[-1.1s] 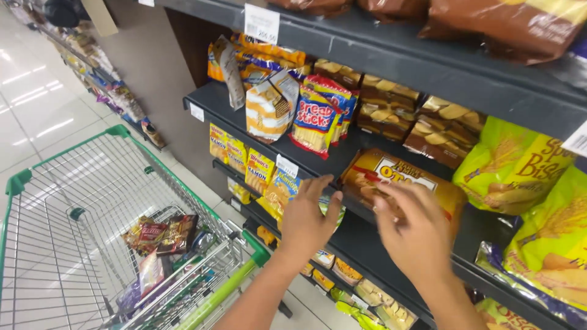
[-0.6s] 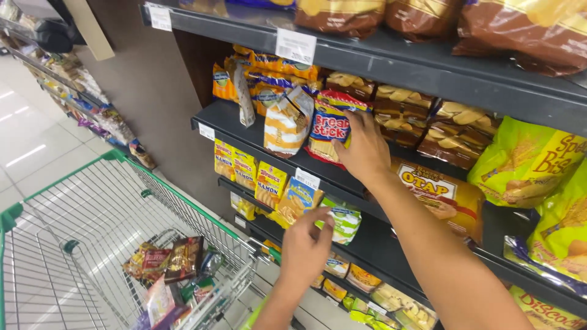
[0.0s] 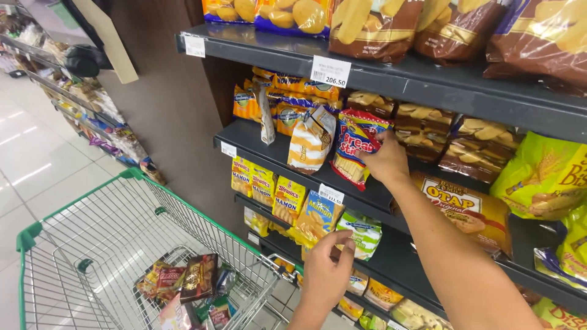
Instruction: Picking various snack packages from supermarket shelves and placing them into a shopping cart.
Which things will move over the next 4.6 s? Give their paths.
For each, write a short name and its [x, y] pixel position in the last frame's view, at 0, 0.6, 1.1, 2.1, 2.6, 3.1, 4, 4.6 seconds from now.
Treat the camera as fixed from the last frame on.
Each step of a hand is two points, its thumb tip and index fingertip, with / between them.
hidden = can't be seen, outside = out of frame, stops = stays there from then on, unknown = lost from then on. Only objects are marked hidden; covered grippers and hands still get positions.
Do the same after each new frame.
red and blue Bread Sticks packet: [358, 148] [413, 215] outside outside outside outside outside outside
left hand: [353, 244]/[351, 235] [349, 251]/[352, 241] outside outside outside outside outside outside
right hand: [357, 154]/[379, 139] [436, 212]/[444, 200] outside/[429, 321] outside outside outside outside outside

